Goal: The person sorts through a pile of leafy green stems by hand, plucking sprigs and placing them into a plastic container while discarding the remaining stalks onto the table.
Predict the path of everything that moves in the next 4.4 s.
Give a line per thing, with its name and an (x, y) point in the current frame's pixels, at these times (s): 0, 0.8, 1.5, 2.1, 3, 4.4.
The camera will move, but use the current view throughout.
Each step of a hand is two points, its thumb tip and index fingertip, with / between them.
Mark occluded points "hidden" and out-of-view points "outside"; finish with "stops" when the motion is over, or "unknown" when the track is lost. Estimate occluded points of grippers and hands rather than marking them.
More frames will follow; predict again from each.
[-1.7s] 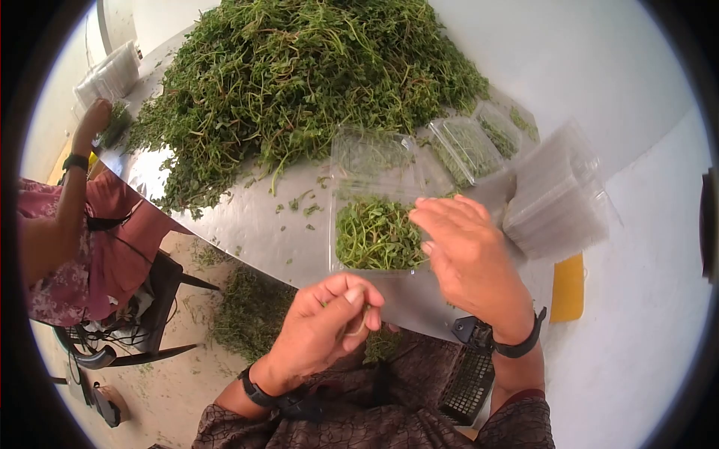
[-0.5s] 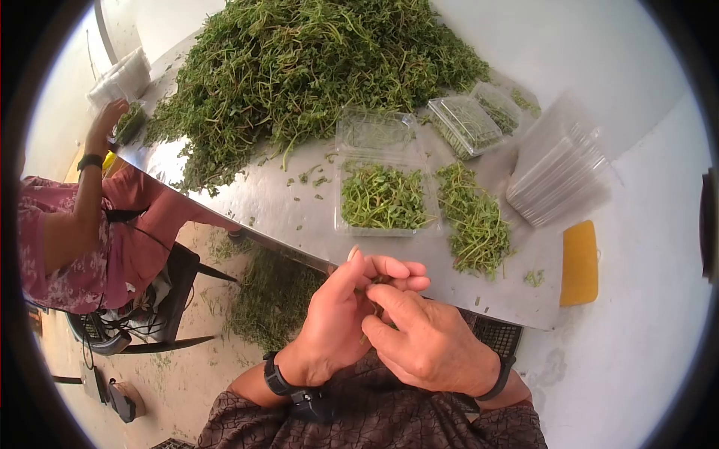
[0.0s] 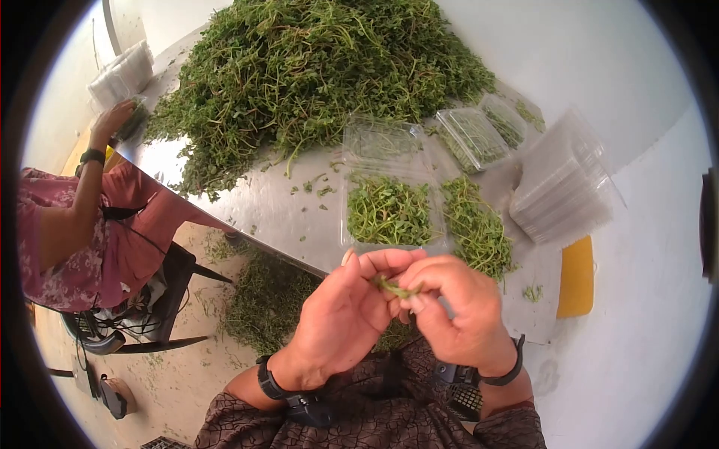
small green sprig: hidden hidden hidden hidden (509, 232) (412, 194)
left hand: (348, 249)/(408, 259) (301, 232)/(325, 216) (387, 255)/(379, 220) (369, 266)/(372, 237) (385, 304)/(399, 296) (325, 264)/(330, 249)
right hand: (413, 298)/(414, 285) (431, 191)/(426, 183) (397, 228)/(407, 201) (482, 236)/(478, 203) (517, 243)/(517, 233) (432, 212)/(426, 195)

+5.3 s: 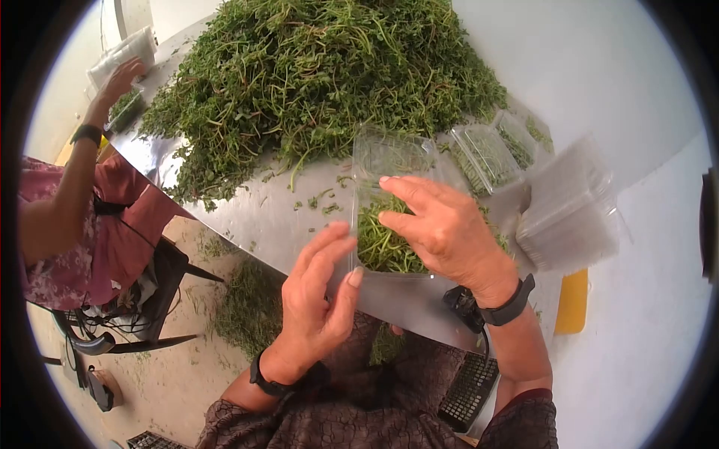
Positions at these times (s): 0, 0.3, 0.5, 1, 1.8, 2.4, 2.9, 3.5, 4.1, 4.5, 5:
left hand: (352, 274)/(352, 242) (352, 289)/(359, 262) (360, 294)/(370, 270) (374, 292)/(385, 267) (375, 290)/(385, 268) (391, 296)/(384, 256) (396, 278)/(390, 264) (371, 286)/(390, 247) (367, 278)/(389, 248) (372, 279)/(390, 248) (387, 283)/(393, 253)
right hand: (411, 224)/(395, 214) (432, 235)/(426, 202) (414, 260)/(409, 223) (396, 250)/(389, 220) (411, 268)/(391, 241) (457, 266)/(443, 231) (499, 308)/(503, 280) (420, 322)/(417, 288) (389, 287)/(393, 270) (387, 284)/(391, 267) (423, 257)/(422, 249)

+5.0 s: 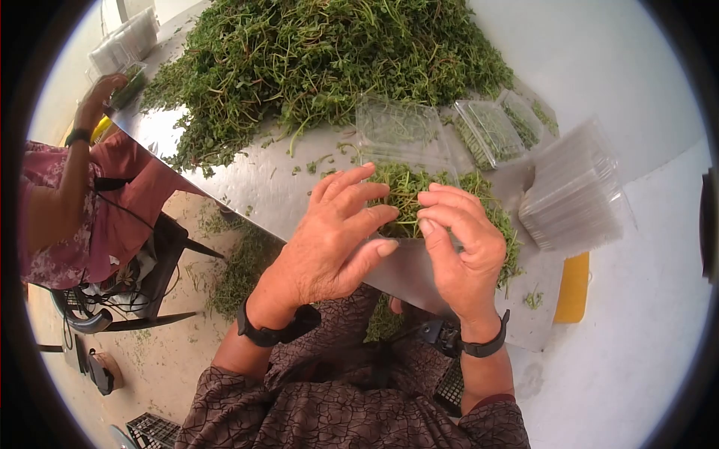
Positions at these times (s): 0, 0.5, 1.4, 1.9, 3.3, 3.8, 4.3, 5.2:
thin green stalk: (409, 213) (418, 226) hidden hidden hidden hidden hidden hidden
thin sparsely leaved sprig: hidden hidden hidden hidden (547, 249) (504, 173) hidden hidden
left hand: (385, 249)/(392, 217) (378, 229)/(396, 220) (369, 202)/(388, 184) (356, 246)/(380, 229) (322, 228)/(346, 210) (325, 235)/(349, 216) (323, 230)/(344, 212) (368, 278)/(383, 272)
right hand: (423, 222)/(423, 213) (440, 225)/(441, 215) (484, 216)/(487, 202) (503, 281)/(514, 262) (556, 266)/(558, 259) (526, 204)/(526, 191) (472, 189)/(474, 170) (506, 264)/(509, 243)

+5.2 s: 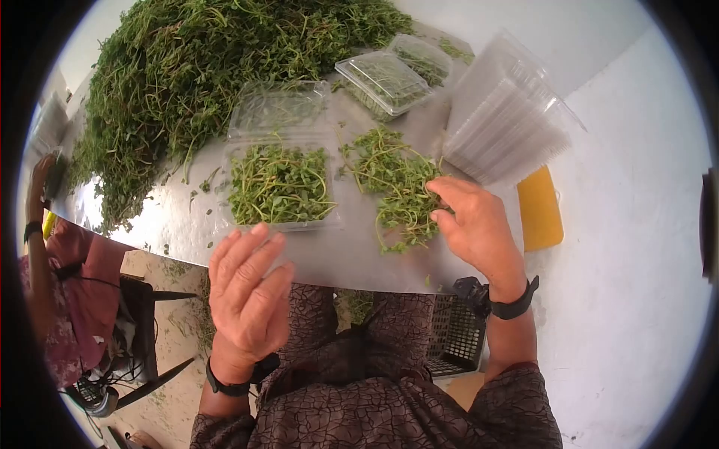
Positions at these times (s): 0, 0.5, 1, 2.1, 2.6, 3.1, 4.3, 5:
open clear clamshell container of greens: (281, 161) (281, 161) (281, 161) (278, 164) (275, 182) (274, 179) (288, 179) (288, 179)
leafy green sprig: hidden (427, 194) (434, 194) (350, 149) (279, 194) (272, 198) hidden hidden
left hand: (276, 278)/(282, 269) (316, 291)/(332, 280) (326, 293)/(344, 279) (257, 243)/(265, 223) (252, 263)/(257, 244) (272, 265)/(257, 225) (278, 271)/(272, 231) (280, 273)/(273, 231)
right hand: (438, 213)/(434, 189) (432, 227)/(425, 209) (457, 202)/(453, 193) (380, 168)/(374, 152) (323, 197)/(312, 185) (320, 217)/(303, 191) (340, 231)/(320, 211) (311, 194)/(293, 155)

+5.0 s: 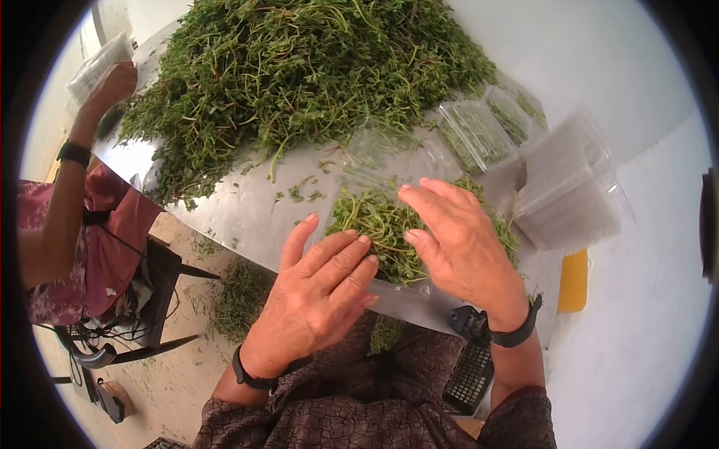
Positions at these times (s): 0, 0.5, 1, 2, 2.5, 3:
leafy green sprig: hidden hidden hidden (495, 235) (503, 234) (532, 230)
left hand: (362, 299)/(373, 261) (362, 298)/(376, 262) (329, 288)/(346, 268) (348, 305)/(363, 293) stops
right hand: (415, 235)/(410, 194) (406, 244)/(394, 212) (518, 264)/(519, 232) (503, 247)/(511, 233) (519, 238)/(515, 234) (553, 230)/(546, 227)

